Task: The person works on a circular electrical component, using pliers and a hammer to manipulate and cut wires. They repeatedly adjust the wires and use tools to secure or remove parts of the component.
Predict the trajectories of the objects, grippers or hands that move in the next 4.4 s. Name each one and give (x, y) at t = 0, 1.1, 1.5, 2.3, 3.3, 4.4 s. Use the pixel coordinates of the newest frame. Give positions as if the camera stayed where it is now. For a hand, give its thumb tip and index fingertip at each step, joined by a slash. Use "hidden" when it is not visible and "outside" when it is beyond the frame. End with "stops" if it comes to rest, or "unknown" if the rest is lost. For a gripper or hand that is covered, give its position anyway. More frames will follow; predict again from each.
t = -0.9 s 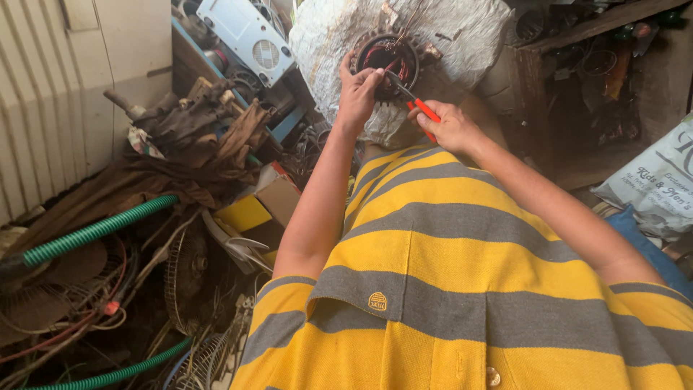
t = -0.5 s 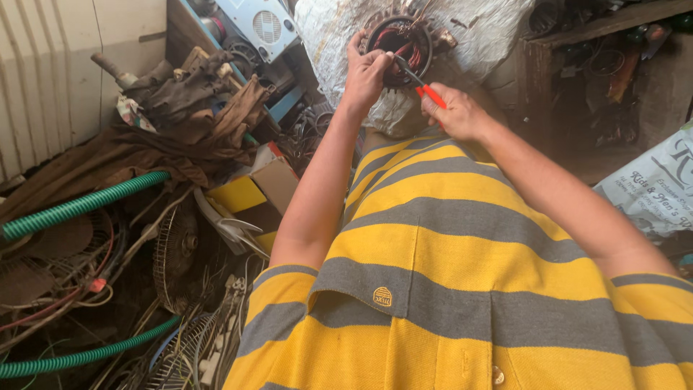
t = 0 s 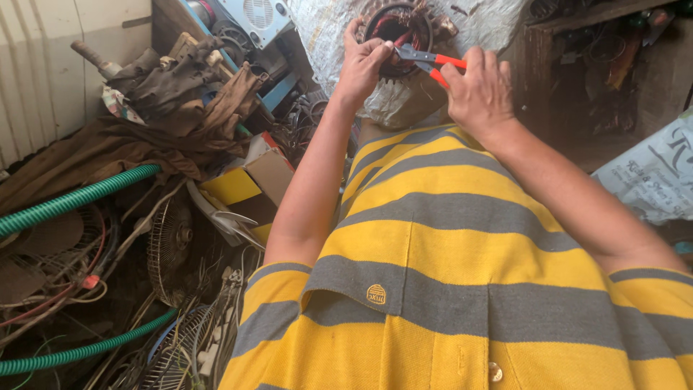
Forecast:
red-handled cutting pliers: (429, 61) (422, 80) (421, 75) (412, 79) (417, 79) (419, 74)
left hand: (393, 38)/(397, 55) (389, 46)/(376, 21) (381, 47)/(361, 15) (374, 46)/(366, 21) (381, 45)/(391, 55) (379, 50)/(385, 63)
right hand: (442, 87)/(447, 75) (423, 94)/(430, 108) (423, 92)/(430, 95) (414, 91)/(412, 105) (422, 91)/(420, 109) (424, 87)/(427, 104)

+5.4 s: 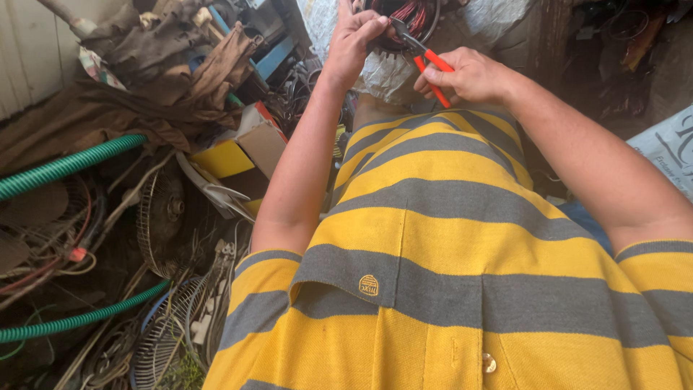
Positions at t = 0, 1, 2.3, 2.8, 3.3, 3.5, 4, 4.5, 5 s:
red-handled cutting pliers: (423, 55) outside (428, 42) (425, 44) outside outside (530, 22) (572, 177) outside
round motor stator with copper windings: (402, 17) outside outside outside (398, 4) (395, 12) (395, 11) (398, 4) (393, 2)
left hand: (386, 15)/(393, 27) outside (402, 29)/(400, 8) (399, 36)/(395, 16) (386, 41)/(380, 31) (380, 41)/(374, 30) (394, 52)/(375, 18) (393, 37)/(397, 27) (373, 40)/(387, 24)
right hand: (425, 73)/(421, 88) outside (430, 68)/(425, 60) (427, 58)/(425, 64) (418, 36)/(448, 12) (403, 1)/outside (489, 43)/(512, 35) (543, 169)/(547, 191) outside

